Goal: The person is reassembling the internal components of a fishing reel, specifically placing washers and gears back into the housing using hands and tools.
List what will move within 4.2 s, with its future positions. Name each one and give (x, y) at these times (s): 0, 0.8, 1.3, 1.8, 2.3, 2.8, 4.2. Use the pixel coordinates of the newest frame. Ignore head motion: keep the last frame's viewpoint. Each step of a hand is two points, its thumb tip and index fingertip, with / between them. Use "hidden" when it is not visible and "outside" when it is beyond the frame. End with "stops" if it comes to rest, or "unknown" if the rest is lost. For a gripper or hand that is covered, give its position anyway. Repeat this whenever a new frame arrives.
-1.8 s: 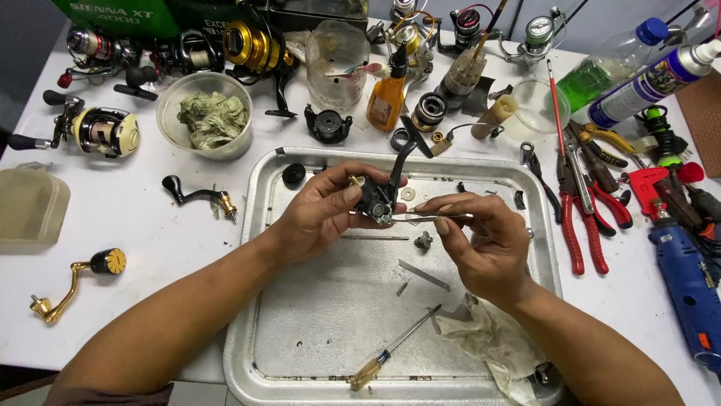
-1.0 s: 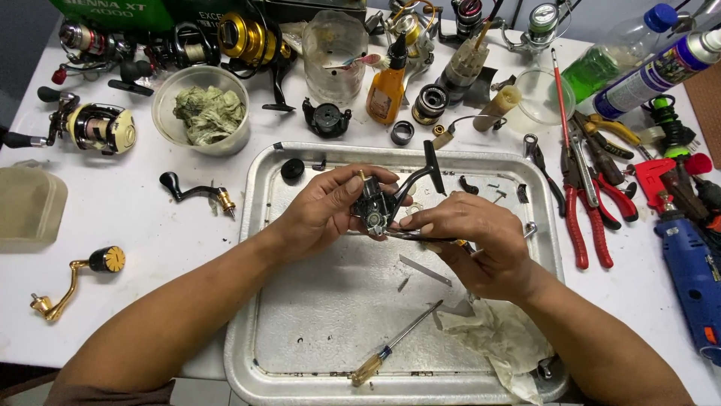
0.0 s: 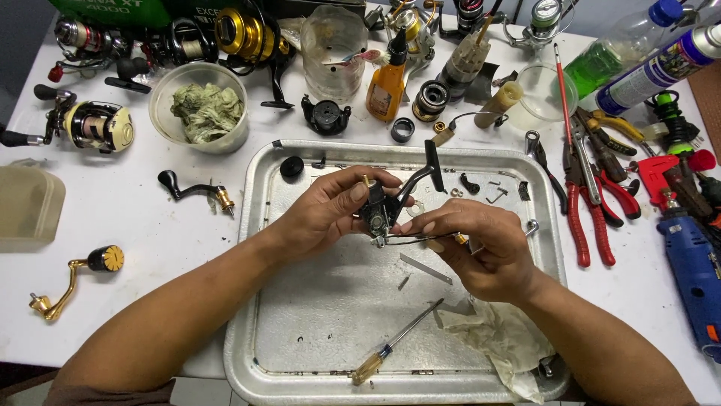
black spinning reel body: (379, 210) (369, 222) (364, 216) (350, 191) (356, 196) (354, 195) (356, 203)
metal tweezers: (424, 237) (435, 222) (438, 224) (451, 201) (466, 207) (464, 206) (410, 189)
small silver slider block: (380, 240) (394, 247) (398, 248) (416, 206) (441, 212) (442, 215) hidden
short thin metal pin: hidden (392, 226) (388, 214) (373, 177) (380, 186) (376, 186) (387, 208)
left hand: (366, 183)/(396, 178) (385, 208)/(392, 207) (383, 200)/(386, 201) (360, 166)/(364, 164) (369, 175)/(371, 172) (364, 175)/(366, 174) (380, 199)/(383, 191)
right hand: (425, 238)/(422, 230) (450, 220)/(446, 211) (453, 218)/(450, 211) (446, 202)/(444, 198) (460, 209)/(457, 203) (461, 209)/(460, 204) (416, 185)/(420, 178)

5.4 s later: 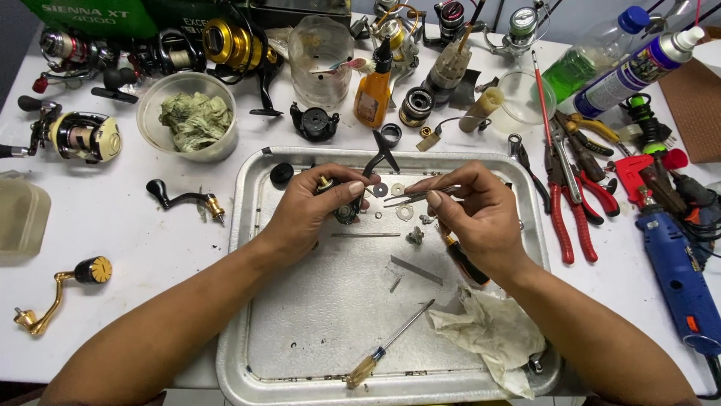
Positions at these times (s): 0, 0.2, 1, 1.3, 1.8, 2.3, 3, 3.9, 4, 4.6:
metal tweezers: (420, 195) (421, 207) (411, 200) (405, 201) (401, 209) (401, 214) (446, 210) (454, 233) (460, 234) (473, 218)
short thin metal pin: (371, 192) (373, 195) (366, 191) (366, 191) (376, 196) (380, 205) (419, 202) (428, 228) stops
left hand: (363, 182)/(367, 177) (365, 182)/(370, 179) (358, 177)/(363, 176) (358, 180)/(364, 179) (367, 189)/(372, 187) (374, 196)/(379, 191) (359, 177)/(366, 170) (350, 170)/(363, 168) (348, 169)/(362, 167) (330, 156)/(355, 159)
right hand: (427, 191)/(434, 184) (437, 195)/(442, 192) (423, 209)/(429, 202) (422, 205)/(406, 192) (406, 217)/(403, 206) (405, 222)/(401, 213) (456, 219)/(452, 213) (458, 247)/(463, 237) (462, 248)/(466, 235) (480, 231)/(486, 220)

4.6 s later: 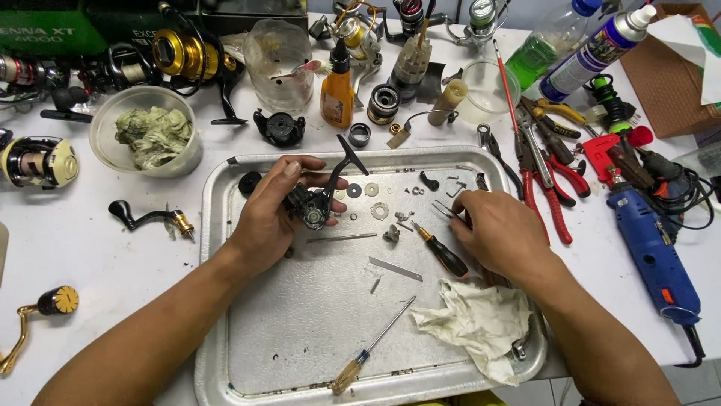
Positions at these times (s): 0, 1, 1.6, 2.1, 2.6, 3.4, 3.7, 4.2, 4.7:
crumpled white tissue: (475, 323) (464, 260) (311, 182) (344, 190) (438, 337) (449, 325) stops
long screwdriver with clear amber handle: (365, 353) (365, 353) (365, 353) (365, 353) (365, 353) (488, 226) (528, 183) (522, 174) (529, 194)
left hand: (294, 163)/(321, 164) (316, 191)/(328, 178) (312, 186)/(333, 181) (296, 184)/(324, 163) (275, 170)/(300, 135) (261, 164)/(303, 131) (263, 163)/(305, 132) (284, 199)/(306, 130) (292, 205)/(309, 128)
right hand: (456, 224)/(461, 212) (500, 277)/(506, 256) (324, 196)/(310, 174) (355, 183)/(360, 170) (430, 344)/(418, 314) (487, 244)/(486, 223) (535, 187)/(544, 173) (539, 178)/(531, 169) (534, 200)/(518, 195)

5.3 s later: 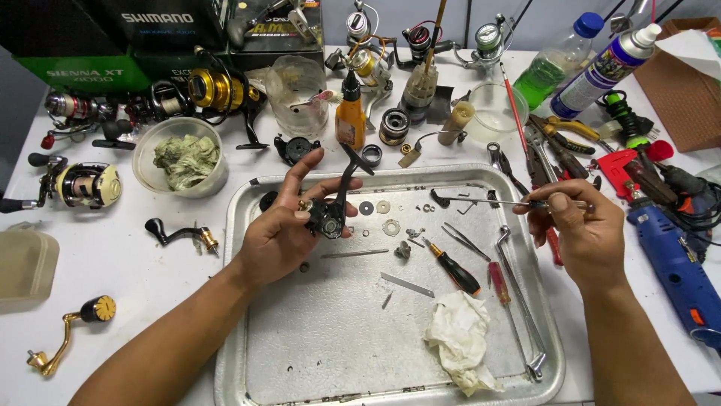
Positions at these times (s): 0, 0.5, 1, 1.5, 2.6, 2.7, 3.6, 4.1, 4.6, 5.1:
black spinning reel body: (327, 219) (325, 224) (324, 222) (327, 222) (320, 230) (321, 231) (323, 237) (319, 241) stops
long screwdriver with clear amber handle: (532, 204) (518, 211) (480, 220) (381, 228) (409, 251) (409, 251) (408, 258) (393, 260) (382, 255) (381, 253)
left hand: (307, 216)/(323, 153) (302, 224)/(326, 154) (302, 220)/(325, 162) (310, 233)/(322, 164) (309, 191)/(348, 207) (311, 192)/(349, 208) (324, 201)/(354, 210) (336, 217)/(353, 195) (325, 211)/(345, 184) (326, 215)/(347, 186)
right hand: (552, 196)/(535, 197) (576, 191)/(523, 208) (494, 229)/(472, 216) (355, 235)/(350, 244) (406, 254)/(394, 255) (408, 253)/(396, 253) (401, 261)/(389, 264) (393, 274)/(377, 250) (391, 265)/(373, 246) (390, 266)/(370, 244)

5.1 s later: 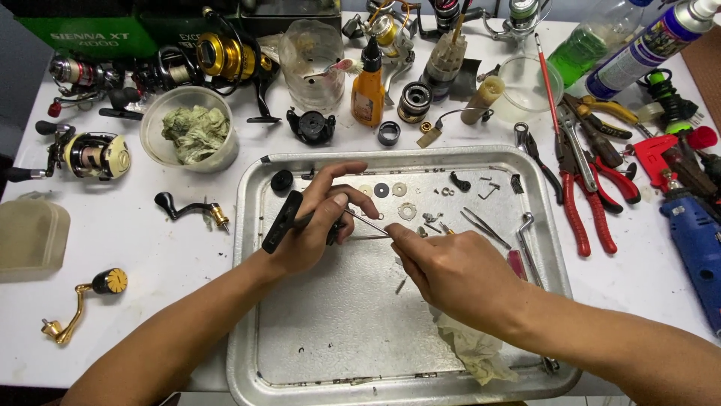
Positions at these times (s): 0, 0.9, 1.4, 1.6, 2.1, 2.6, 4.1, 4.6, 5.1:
black spinning reel body: (327, 223) (330, 211) (331, 215) (337, 211) (342, 223) stops
long screwdriver with clear amber handle: (397, 239) (534, 257) (508, 264) stops
black and orange screwdriver: (448, 230) (448, 230) (467, 255) (464, 248) (392, 241) (394, 240) (381, 245) (377, 243) (372, 245)
left hand: (340, 196)/(363, 166) (319, 164)/(358, 168) (326, 174)/(364, 179) (340, 228)/(366, 176) (340, 247)/(375, 186) (352, 245)/(383, 183) (356, 240)/(396, 193) (367, 238)/(390, 185) (365, 230)/(386, 182)
right hand: (406, 252)/(385, 228) (527, 265)/(551, 270) (457, 262)/(482, 254) (462, 258)/(479, 245) (393, 250)/(398, 236) (391, 246)/(395, 233) (371, 249)/(362, 226) (371, 245)/(361, 227) (378, 240)/(364, 231)

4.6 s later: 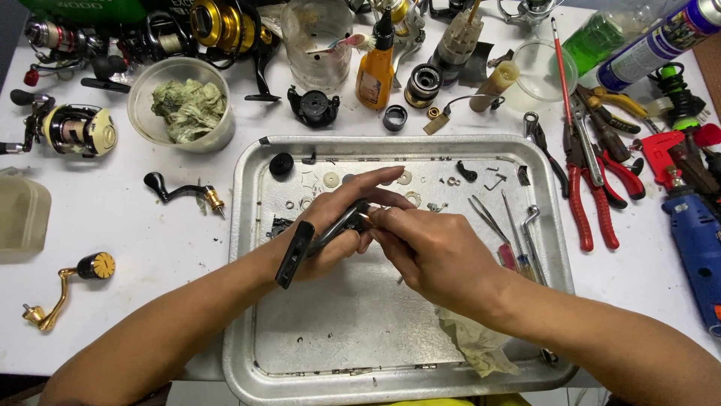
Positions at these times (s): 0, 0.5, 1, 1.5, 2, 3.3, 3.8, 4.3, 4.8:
black spinning reel body: (353, 218) (350, 217) (325, 196) (340, 209) (351, 215) (359, 214) (358, 227) stops
black and orange screwdriver: (393, 235) (390, 236) (459, 191) (425, 219) (416, 224) (416, 229) (417, 229) (414, 228) (411, 222)
left hand: (374, 228)/(400, 172) (372, 219)/(396, 169) (329, 166)/(354, 140) (317, 153)/(376, 163) (339, 175)/(382, 171) (366, 216)/(383, 161) (364, 188)/(386, 165) stops
right hand: (378, 234)/(367, 216) (384, 230)/(370, 220) (448, 205)/(428, 166) (408, 219)/(399, 202) (407, 221)/(396, 216) (397, 229)/(391, 209) (403, 229)/(404, 206) (402, 235)/(401, 203) (418, 218)/(402, 191)

